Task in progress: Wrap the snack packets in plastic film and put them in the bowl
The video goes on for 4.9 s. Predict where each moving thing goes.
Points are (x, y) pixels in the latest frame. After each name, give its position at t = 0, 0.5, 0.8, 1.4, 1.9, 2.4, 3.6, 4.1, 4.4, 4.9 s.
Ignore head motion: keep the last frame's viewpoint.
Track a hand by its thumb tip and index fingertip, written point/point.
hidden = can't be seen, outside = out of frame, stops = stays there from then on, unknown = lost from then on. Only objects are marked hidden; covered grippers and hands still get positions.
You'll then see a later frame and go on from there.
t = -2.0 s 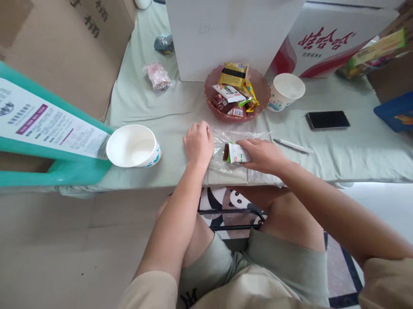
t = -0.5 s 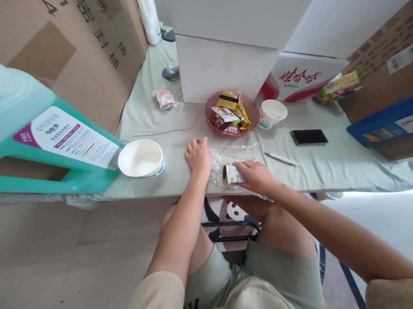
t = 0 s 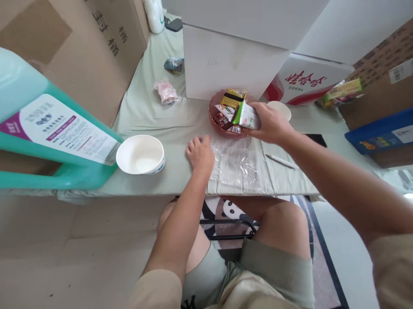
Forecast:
white-green and brown snack packets: (245, 118) (240, 123) (236, 125) (243, 125) stops
clear plastic film sheet: (237, 165) (237, 165) (237, 165) (237, 165) (238, 164) (242, 171) (262, 173) (260, 178) (262, 190) (254, 172)
left hand: (205, 147)/(210, 140) (208, 146)/(213, 141) (209, 147)/(213, 141) (212, 148)/(212, 139) (218, 142)/(220, 146) (221, 145)/(219, 148) (234, 174)/(228, 176) (242, 160)/(233, 171) (251, 173)/(248, 168) (226, 156)/(221, 151)
right hand: (247, 134)/(247, 109) (243, 129)/(240, 113) (237, 134)/(239, 119) (247, 118)/(247, 108) (241, 199)/(233, 186) (261, 205)/(258, 208) (285, 192)/(284, 195) (294, 183)/(294, 185) (288, 186)/(288, 186) (290, 178)/(293, 181)

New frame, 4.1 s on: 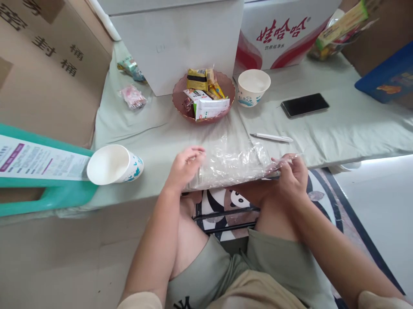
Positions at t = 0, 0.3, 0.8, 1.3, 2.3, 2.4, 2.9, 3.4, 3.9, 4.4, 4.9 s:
clear plastic film sheet: (236, 163) (245, 175) (233, 157) (236, 151) (227, 153) (227, 152) (227, 155) (226, 157) (216, 168) (223, 149) (229, 149)
left hand: (206, 149)/(203, 162) (228, 160)/(225, 154) (201, 147)/(196, 143) (222, 144)/(204, 119) (186, 138)/(184, 145) (187, 138)/(185, 145) (193, 150)/(193, 137) (187, 155)/(190, 137) (190, 150)/(180, 130) (215, 151)/(218, 150) (211, 152)/(215, 154)
right hand: (280, 160)/(281, 163) (274, 165)/(275, 165) (276, 156)/(280, 158) (270, 161)/(271, 162) (269, 157)/(265, 163) (267, 156)/(264, 163) (268, 156)/(268, 153) (265, 161)/(273, 149) (217, 156)/(214, 149) (225, 153)/(232, 148) (240, 151)/(238, 151)

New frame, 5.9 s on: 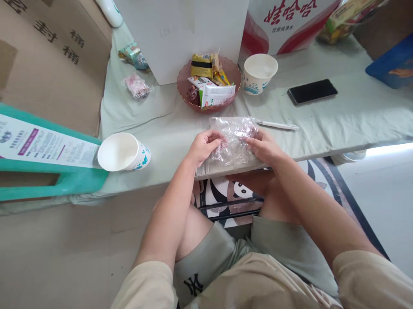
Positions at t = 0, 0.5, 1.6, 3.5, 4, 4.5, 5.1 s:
clear plastic film sheet: (232, 139) (234, 143) (232, 142) hidden hidden (259, 72) (259, 72)
pink snack packets: (137, 86) (137, 86) (137, 86) (122, 89) (134, 101) (259, 131) (238, 119)
clear plastic film sheet: (137, 86) (137, 86) (137, 86) (123, 89) (135, 101) (260, 132) (238, 119)
left hand: (223, 141)/(222, 138) (213, 131)/(213, 137) (234, 137)/(231, 143) (211, 123)/(210, 127) (218, 135)/(215, 140) (246, 131)/(245, 124) (238, 117)/(235, 109)
right hand: (242, 140)/(241, 133) (246, 140)/(246, 138) (234, 141)/(241, 132) (131, 100)/(114, 80) (136, 110)/(135, 109) (248, 148)/(246, 138) (271, 123)/(270, 122)

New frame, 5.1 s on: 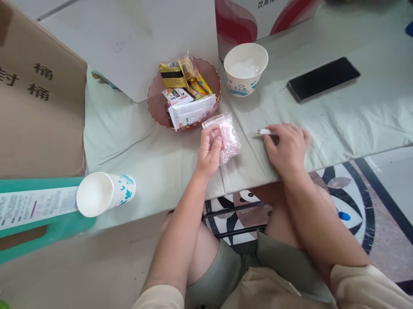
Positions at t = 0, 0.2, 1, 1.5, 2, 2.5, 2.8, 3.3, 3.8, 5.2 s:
pink snack packets: (223, 139) (226, 132) (229, 129) (201, 150) (194, 163) (213, 164) (215, 155) (217, 160) (225, 165) (212, 159)
clear plastic film sheet: (223, 137) (225, 131) (226, 128) (200, 148) (194, 162) (196, 165) (205, 162) (213, 166) (208, 174) (207, 174)
white utility knife: (277, 132) (286, 124) (243, 155) (251, 149) (263, 134) stops
left hand: (221, 140)/(218, 127) (231, 147)/(224, 133) (233, 149)/(228, 141) (213, 164)/(175, 142) (185, 166)/(177, 158) (172, 163)/(172, 169) (156, 165)/(155, 163) (185, 174)/(189, 172) (200, 212)/(200, 207) (198, 150)/(198, 155)
right hand: (268, 134)/(267, 131) (285, 122)/(278, 122) (236, 149)/(243, 168) (247, 157)/(242, 156) (260, 141)/(256, 126) (229, 164)/(222, 160) (259, 143)/(254, 137) (242, 150)/(232, 139) (242, 181)/(229, 178) (224, 157)/(214, 151)

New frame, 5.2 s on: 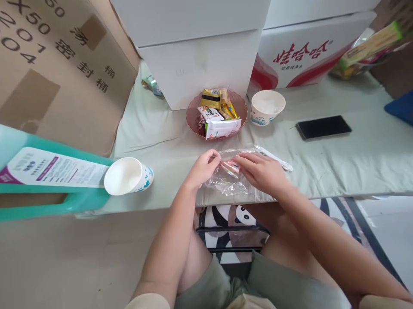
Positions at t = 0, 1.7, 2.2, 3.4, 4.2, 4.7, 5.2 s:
pink snack packets: (230, 167) hidden (198, 116) stops
clear plastic film sheet: (229, 176) (235, 176) (227, 177) (238, 177) (239, 182) (233, 179) (231, 182)
left hand: (221, 157)/(220, 161) (221, 167)/(225, 170) (209, 168)/(214, 161) (204, 150)/(203, 150) (212, 162)/(208, 154) (209, 163)/(207, 162) (199, 153)/(202, 149)

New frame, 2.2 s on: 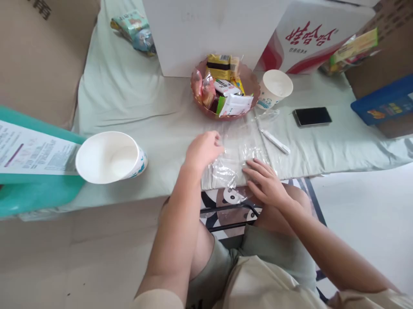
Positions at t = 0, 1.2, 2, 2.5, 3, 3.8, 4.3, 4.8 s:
clear plastic film sheet: (236, 159) (256, 156) (253, 162) (243, 160) (240, 163) (238, 148) (251, 159) (243, 147)
left hand: (217, 149)/(221, 142) (217, 127)/(215, 127) (228, 140)/(220, 132) (225, 142)/(219, 141) (211, 130)/(211, 126) (223, 131)/(227, 135) (236, 150)/(239, 150) (237, 144)/(230, 123)
right hand: (250, 179)/(244, 170) (297, 153)/(311, 140) (286, 147)/(289, 146) (288, 149)/(287, 143) (276, 169)/(283, 154) (243, 153)/(248, 151) (265, 157)/(265, 158) (258, 153)/(264, 135)

